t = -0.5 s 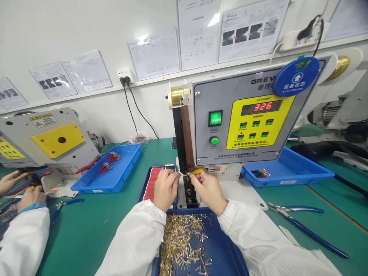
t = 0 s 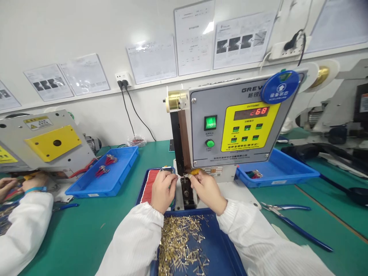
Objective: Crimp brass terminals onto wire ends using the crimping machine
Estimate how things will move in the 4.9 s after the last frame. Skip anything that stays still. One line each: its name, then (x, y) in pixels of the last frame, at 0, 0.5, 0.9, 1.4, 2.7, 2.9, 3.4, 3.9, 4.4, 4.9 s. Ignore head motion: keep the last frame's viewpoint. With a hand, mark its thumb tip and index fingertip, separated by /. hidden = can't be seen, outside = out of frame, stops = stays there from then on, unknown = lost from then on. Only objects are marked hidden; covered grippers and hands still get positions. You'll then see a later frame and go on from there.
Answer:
brass terminal with short colored wires: (184, 176) (205, 192) stops
left hand: (175, 178)/(178, 177) (175, 178)/(177, 177) (175, 179)/(178, 177) (176, 179)/(179, 178) (177, 180)/(180, 179) (175, 180)/(178, 179) (172, 179)/(175, 178) (160, 175)/(163, 173) (149, 182)/(152, 181) (148, 177)/(152, 179)
right hand: (191, 174)/(195, 181) (212, 183)/(210, 184) (210, 185)/(210, 188) (191, 237)/(193, 225) (196, 230)/(200, 232) (197, 229)/(200, 234) (196, 224)/(200, 230) (193, 220)/(196, 226) (196, 222)/(198, 228) (200, 218)/(198, 224)

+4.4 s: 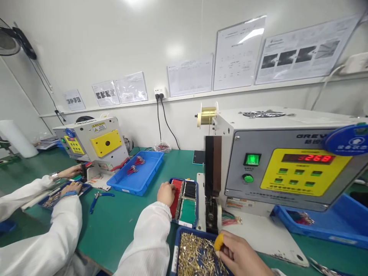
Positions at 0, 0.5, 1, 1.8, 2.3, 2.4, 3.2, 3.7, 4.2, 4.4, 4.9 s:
small brass terminal: (218, 253) (218, 250) (216, 240) (216, 230) (214, 200) (214, 199) stops
bunch of short colored wires: hidden hidden (189, 191) (192, 198) (192, 198) (193, 198) (202, 195) (205, 195) stops
left hand: (172, 191)/(176, 191) (173, 187)/(176, 189) (187, 191)/(190, 194) (186, 196)/(189, 199) (188, 190)/(190, 193) (188, 191)/(190, 194) (197, 192)/(201, 193) (200, 195)/(204, 196) stops
right hand: (220, 250)/(222, 257) (225, 247)/(223, 254) (220, 242)/(221, 250) (221, 229)/(221, 232) (216, 202)/(221, 207) (215, 201)/(220, 205) (216, 198)/(217, 204) (216, 196)/(218, 204) (216, 196)/(218, 203) (217, 196)/(218, 203) (217, 196)/(222, 205)

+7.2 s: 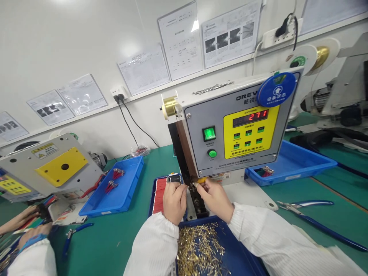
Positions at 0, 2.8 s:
bunch of short colored wires: (189, 186) (237, 195)
left hand: (184, 189)/(187, 187) (251, 241)/(231, 198)

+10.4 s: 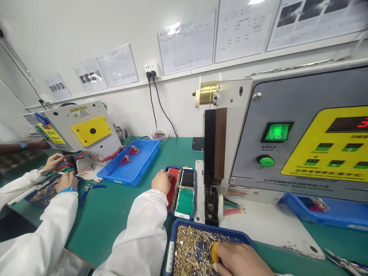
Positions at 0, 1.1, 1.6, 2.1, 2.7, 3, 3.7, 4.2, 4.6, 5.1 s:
small brass terminal: hidden hidden (208, 259) (207, 260) (207, 263) (207, 260) (208, 267) (209, 257) (210, 246) (208, 213)
left hand: (169, 177)/(171, 180) (186, 188)/(188, 192) (186, 188)/(188, 191) (188, 205)/(189, 203) (188, 189)/(190, 191) (188, 187)/(190, 189) (186, 183)/(188, 184) stops
right hand: (225, 260)/(224, 268) (226, 261)/(222, 265) (215, 257)/(220, 267) (215, 259)/(220, 269) (215, 261)/(220, 272) (216, 260)/(221, 271) (212, 266)/(220, 275) (212, 258)/(223, 271) (217, 245)/(217, 255) (210, 214)/(206, 211)

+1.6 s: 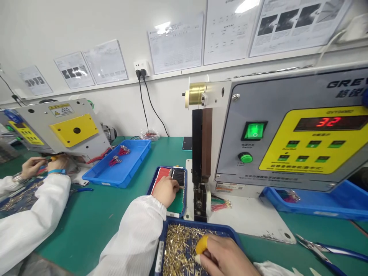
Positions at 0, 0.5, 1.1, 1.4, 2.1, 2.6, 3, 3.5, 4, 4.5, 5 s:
small brass terminal: (196, 255) (195, 257) (195, 260) (195, 257) (196, 263) (197, 254) (198, 243) (195, 211) (201, 186) stops
bunch of short colored wires: hidden hidden (181, 187) (182, 187) (179, 184) (180, 184) (180, 187) (180, 188) (182, 187) (193, 184) (193, 184)
left hand: (176, 188)/(178, 190) (178, 204)/(179, 202) (178, 188)/(180, 190) (178, 186)/(180, 188) (176, 183)/(178, 184) (174, 181)/(177, 184) (174, 181)/(177, 184) (173, 183)/(177, 186) (178, 177)/(180, 181) (186, 183)/(192, 183) (186, 185)/(192, 184)
right hand: (202, 253)/(207, 262) (203, 255)/(207, 264) (203, 257)/(207, 267) (204, 256)/(208, 266) (199, 262)/(208, 269) (200, 254)/(210, 266) (204, 241)/(204, 251) (197, 212)/(194, 209) (203, 186)/(204, 192) stops

